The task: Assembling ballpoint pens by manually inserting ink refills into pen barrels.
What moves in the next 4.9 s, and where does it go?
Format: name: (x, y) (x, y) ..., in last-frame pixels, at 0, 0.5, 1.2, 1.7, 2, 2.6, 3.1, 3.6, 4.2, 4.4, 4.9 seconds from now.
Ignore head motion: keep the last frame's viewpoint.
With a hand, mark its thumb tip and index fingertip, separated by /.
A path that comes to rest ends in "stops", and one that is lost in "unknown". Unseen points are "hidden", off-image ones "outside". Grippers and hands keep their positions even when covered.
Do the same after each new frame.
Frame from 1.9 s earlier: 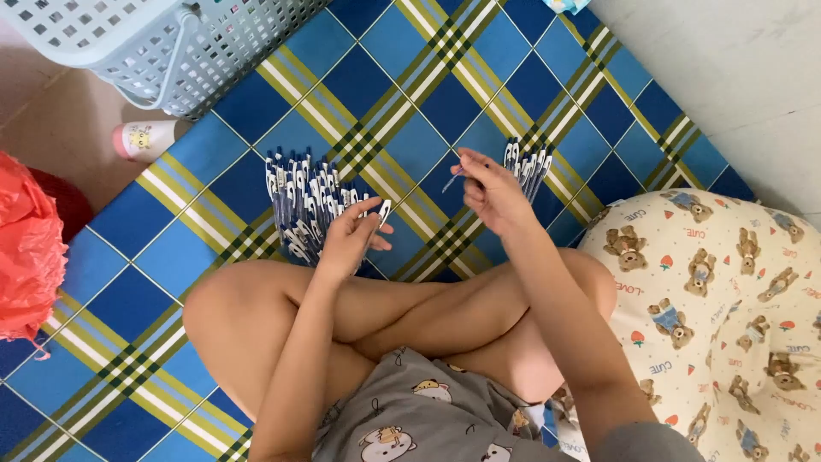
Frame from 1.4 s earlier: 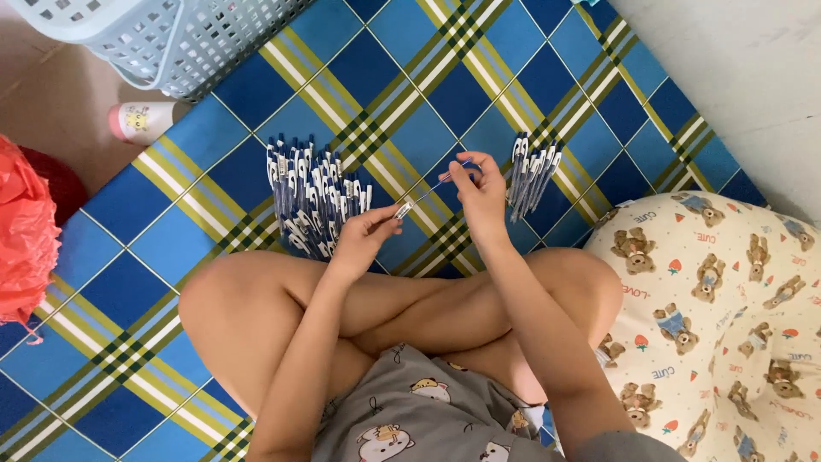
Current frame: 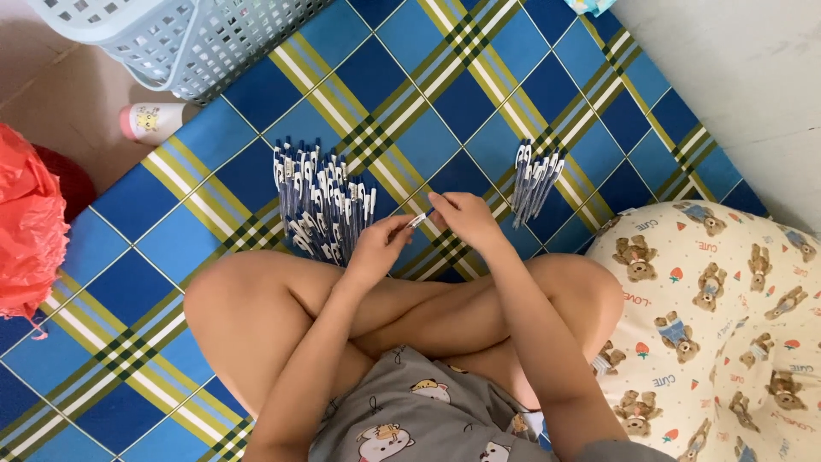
clear pen with white clip: (414, 223) (420, 235) (506, 172) stops
clear pen with white clip: hidden hidden (362, 203) (410, 217) (414, 217) (406, 212) (402, 200) (388, 185) (357, 202) (371, 218) (384, 217)
thin blue ink refill: hidden hidden hidden hidden hidden hidden hidden (411, 192) (424, 182) (443, 184) (428, 188)
left hand: (408, 228)/(417, 216) (417, 242)/(424, 229) (381, 217)/(361, 209) (413, 225)/(401, 225) (418, 224)/(420, 209) (413, 215)/(418, 200) (396, 197)/(403, 196) (375, 183)/(386, 180) (356, 207)/(363, 183) (368, 210)/(379, 192) (389, 222)/(392, 206)
right hand: (430, 191)/(432, 222) (420, 212)/(433, 246) (488, 188)/(521, 180) (418, 196)/(421, 197) (417, 188)/(420, 190) (455, 160)/(450, 166) (426, 175)/(409, 191) (420, 195)/(408, 188) (442, 166)/(436, 175) (442, 164)/(438, 180) (447, 161)/(439, 181)

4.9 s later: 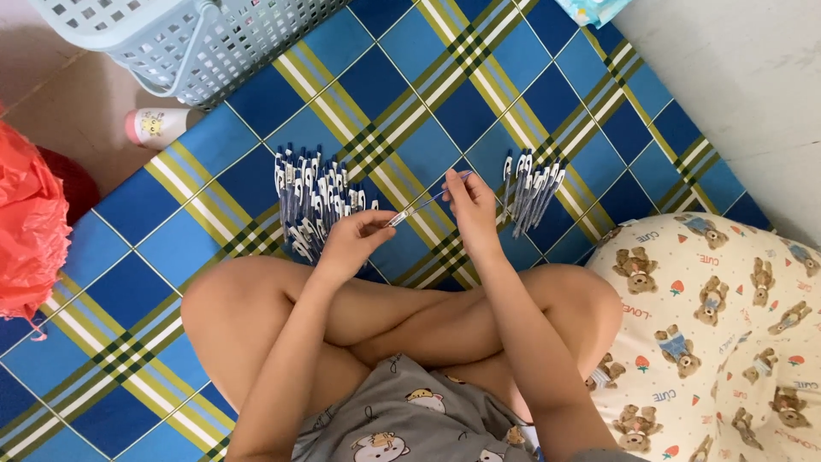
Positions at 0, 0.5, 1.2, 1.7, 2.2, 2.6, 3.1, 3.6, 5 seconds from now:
clear pen with white clip: (387, 225) (391, 224) (401, 222) (395, 226) (452, 199) (503, 185) stops
clear pen with white clip: (375, 207) (375, 207) (375, 207) (375, 207) (373, 214) (391, 214) (411, 214) (408, 210) (395, 188)
thin blue ink refill: (432, 196) (415, 207) hidden hidden hidden hidden hidden hidden hidden
left hand: (392, 229)/(396, 214) (396, 229)/(399, 214) (400, 230)/(401, 216) (400, 233)/(401, 221) (384, 229)/(367, 226) (394, 224)/(383, 221) (414, 219)/(413, 212) (409, 211)/(419, 210) (387, 182)/(395, 178)
right hand: (452, 169)/(443, 189) (407, 205)/(406, 202) (416, 196)/(403, 193) (405, 210)/(398, 210) (441, 224)/(450, 215) (448, 202)/(466, 190) (428, 187)/(420, 189) (442, 177)/(430, 177) (429, 188)/(415, 186)

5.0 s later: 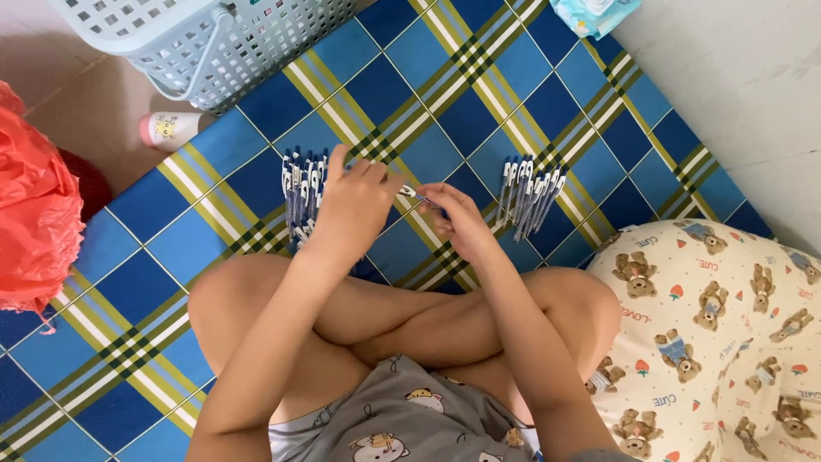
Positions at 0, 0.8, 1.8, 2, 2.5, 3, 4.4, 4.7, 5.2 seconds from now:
clear pen with white clip: (398, 190) (375, 202) (388, 222) (388, 222) (390, 223) (397, 223) (493, 182) (497, 193) (497, 193)
left hand: (389, 184)/(398, 181) (381, 206)/(386, 190) (393, 228)/(391, 214) (393, 228)/(392, 215) (394, 228)/(393, 215) (398, 230)/(398, 217) (351, 211)/(333, 214) stops
right hand: (430, 192)/(417, 190) (457, 173)/(448, 169) (458, 172)/(452, 160) (444, 177)/(441, 165) (441, 185)/(424, 184) (426, 187)/(416, 190) (465, 201)/(491, 182) (442, 209)/(455, 194) (436, 220)/(443, 203)

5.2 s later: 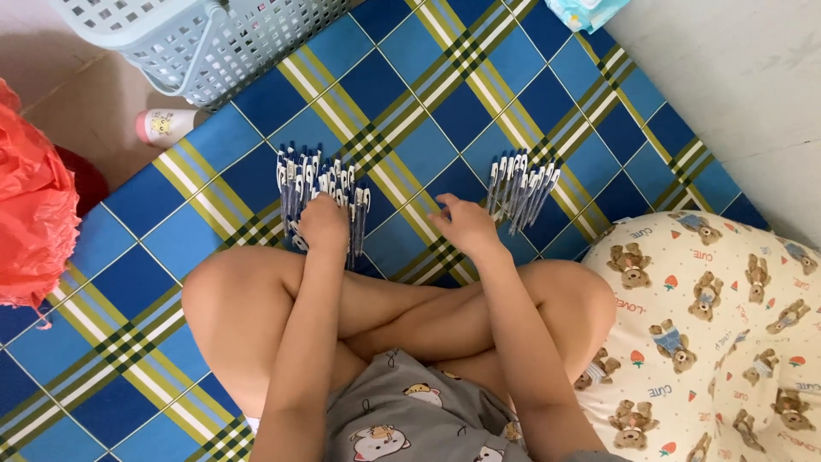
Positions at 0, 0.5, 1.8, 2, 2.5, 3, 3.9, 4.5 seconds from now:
thin blue ink refill: hidden hidden hidden hidden hidden hidden (431, 180) (421, 230)
left hand: (341, 206)/(330, 215) (341, 206)/(336, 218) (395, 210)/(402, 201) (404, 212)/(405, 207) (402, 206)/(402, 200) (393, 190)/(392, 182) (377, 203)/(385, 198) (383, 206)/(387, 200)
right hand: (430, 215)/(438, 198) (419, 227)/(423, 208) (424, 176)/(407, 177) (443, 165)/(430, 173) (454, 170)/(441, 172) (424, 176)/(403, 186) (457, 164)/(448, 166) (407, 193)/(404, 191)

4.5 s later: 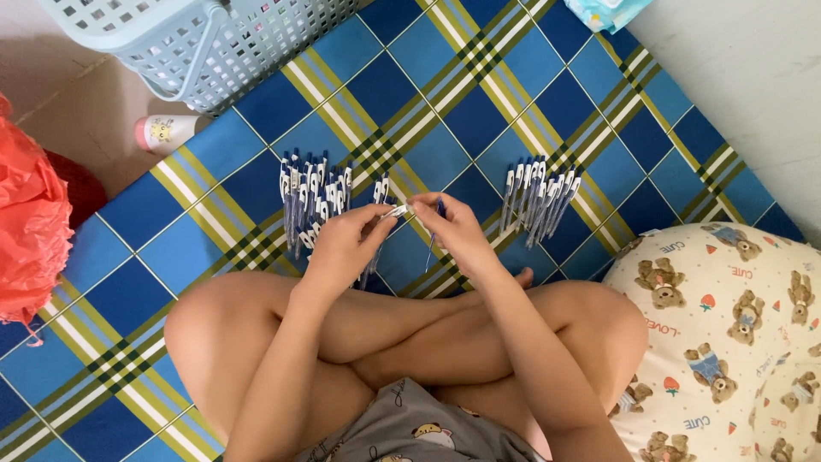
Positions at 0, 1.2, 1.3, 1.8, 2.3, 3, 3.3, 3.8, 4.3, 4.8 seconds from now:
clear pen with white clip: (389, 216) (371, 208) (384, 220) (385, 222) (392, 224) (406, 229) (407, 227) (401, 223) (417, 229) (410, 236)
thin blue ink refill: (431, 246) (432, 247) (428, 250) (442, 210) (439, 214) (452, 205) (433, 208) hidden hidden hidden
left hand: (390, 221)/(395, 214) (386, 205)/(396, 220) (403, 221)/(404, 235) (409, 229)/(410, 225) (415, 228)/(418, 226) (411, 230)/(420, 218) (416, 228)/(424, 216) (407, 223)/(419, 209) (421, 237)/(430, 223) (414, 239)/(419, 229)
right hand: (416, 206)/(413, 204) (418, 205)/(419, 210) (412, 211)/(412, 216) (487, 175)/(460, 177) (475, 178)/(451, 183) (498, 174)/(470, 172) (447, 184)/(425, 181) (477, 178)/(445, 180) (431, 191)/(410, 196) (420, 205)/(439, 248)

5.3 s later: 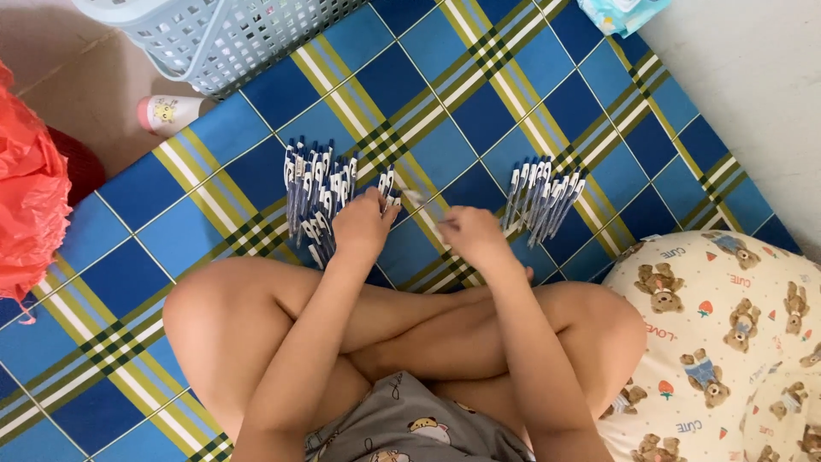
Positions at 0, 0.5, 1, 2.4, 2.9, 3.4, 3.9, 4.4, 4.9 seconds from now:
clear pen with white clip: (432, 217) (520, 198) stops
clear pen with white clip: hidden hidden (383, 197) (412, 205) (406, 201) (376, 183) (381, 207) (399, 216) (402, 218)
thin blue ink refill: hidden hidden hidden hidden hidden (420, 190) (454, 185) (448, 188) (436, 196)
left hand: (397, 208)/(381, 212) (375, 223)/(365, 222) (389, 220)/(378, 221) (402, 199)/(402, 201) (383, 195)/(398, 198) (370, 186)/(372, 179) (375, 196)/(399, 202) (403, 222)/(402, 216) (407, 226)/(406, 220)
right hand: (441, 225)/(444, 220) (498, 204)/(522, 203) (433, 226)/(439, 218) (436, 180)/(412, 203) (431, 186)/(409, 201) (438, 190)/(432, 185) (466, 170)/(457, 178) (469, 165)/(460, 186) (440, 182)/(442, 190)

